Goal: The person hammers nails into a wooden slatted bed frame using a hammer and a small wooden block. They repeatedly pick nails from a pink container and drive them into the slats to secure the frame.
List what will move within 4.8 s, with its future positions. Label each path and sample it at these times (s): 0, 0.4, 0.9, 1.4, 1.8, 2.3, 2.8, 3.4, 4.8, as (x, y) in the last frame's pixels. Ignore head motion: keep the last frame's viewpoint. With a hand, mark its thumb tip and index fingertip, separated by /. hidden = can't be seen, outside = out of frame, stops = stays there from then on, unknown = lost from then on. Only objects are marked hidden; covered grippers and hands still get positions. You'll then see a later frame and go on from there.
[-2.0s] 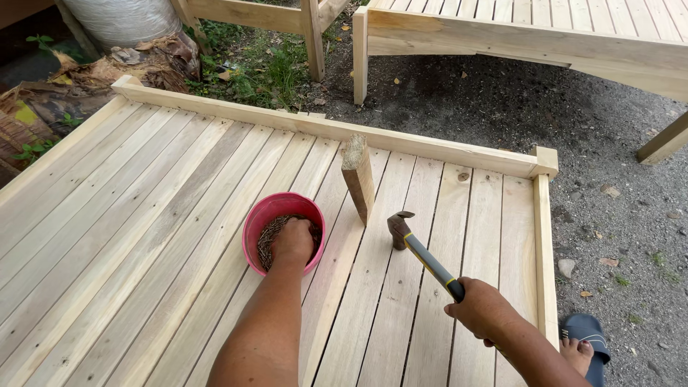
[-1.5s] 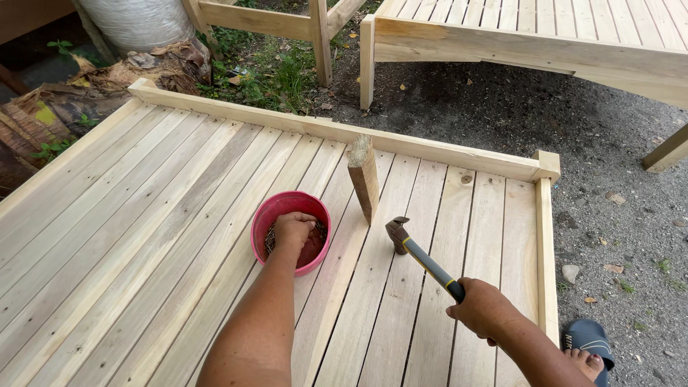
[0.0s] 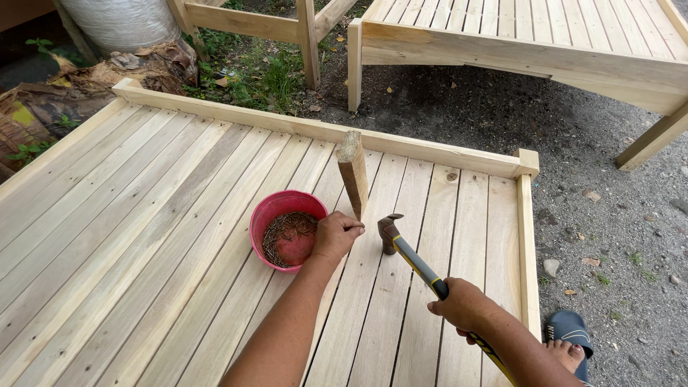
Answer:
claw hammer with grey and yellow handle: (417, 264) (419, 266) (419, 268) (418, 269) (418, 271) (418, 271) (415, 269) (408, 285) (428, 249)
small metal nail: (354, 227) (361, 258) (363, 263) (363, 268) (362, 267) (364, 270) (364, 271) (363, 269) hidden
left hand: (362, 229)/(361, 225) (367, 261)/(367, 259) (369, 262)/(369, 262) (368, 268)/(369, 267) (368, 267)/(368, 264) (370, 270)/(370, 267) (368, 270)/(368, 267) (367, 269)/(364, 268) (361, 179)/(352, 153)
right hand: (428, 308)/(441, 305) (432, 310)/(444, 307) (432, 313)/(444, 308) (431, 315)/(443, 310) (433, 316)/(444, 310) (432, 317)/(443, 312) (433, 319)/(444, 312) (433, 336)/(442, 330) (445, 289)/(458, 289)

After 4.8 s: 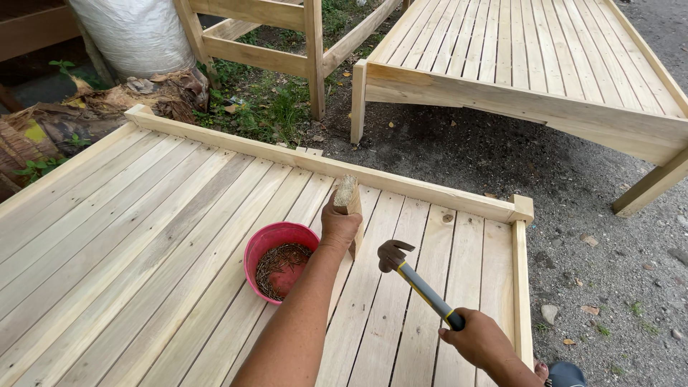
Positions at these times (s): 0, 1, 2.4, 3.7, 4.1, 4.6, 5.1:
claw hammer with grey and yellow handle: (423, 288) (410, 228) (419, 298) (416, 329) (417, 310) (422, 311) (420, 305)
right hand: (438, 331)/(452, 332) (425, 281)/(440, 281) (435, 345)/(448, 346) (444, 371)/(450, 365) (443, 355)/(452, 353) stops

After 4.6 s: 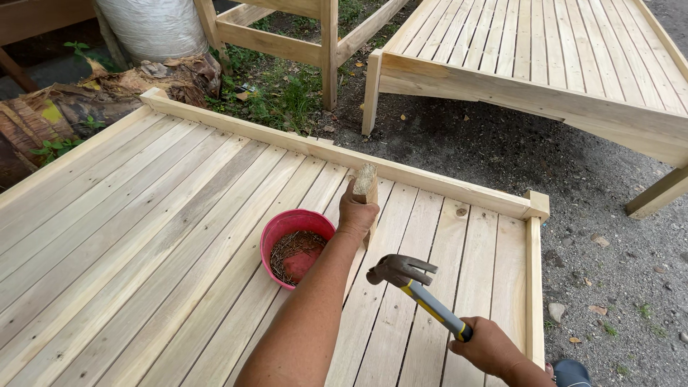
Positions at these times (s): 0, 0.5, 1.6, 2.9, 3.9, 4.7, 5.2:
claw hammer with grey and yellow handle: (429, 303) (428, 297) (402, 311) (408, 316) (380, 291) (382, 305) (381, 307)
pink container of nails: (298, 248) (298, 248) (298, 248) (298, 248) (254, 244) stops
left hand: (373, 205)/(365, 177) (372, 207)/(363, 178) (371, 208)/(363, 179) (367, 208)/(361, 185) (285, 260)/(282, 257) (291, 264)/(288, 259) (291, 264)/(286, 258)
right hand: (451, 350)/(459, 346) (448, 345)/(456, 342) (433, 351)/(436, 349) (435, 366)/(440, 357) (390, 313)/(399, 315) (387, 326)/(399, 327) (389, 330)/(400, 330)

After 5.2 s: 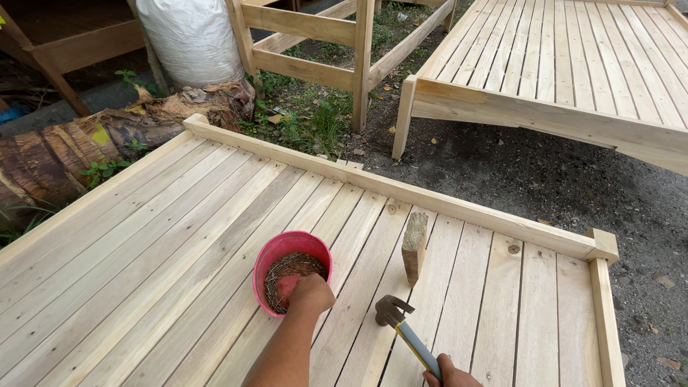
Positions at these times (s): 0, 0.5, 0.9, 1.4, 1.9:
claw hammer with grey and yellow handle: (414, 343) (410, 342) (414, 351) (422, 304) (375, 313)
right hand: (424, 370)/(436, 370) (418, 370)/(431, 373) (422, 379)/(431, 373) (425, 328)/(423, 342) (383, 339)/(396, 347)

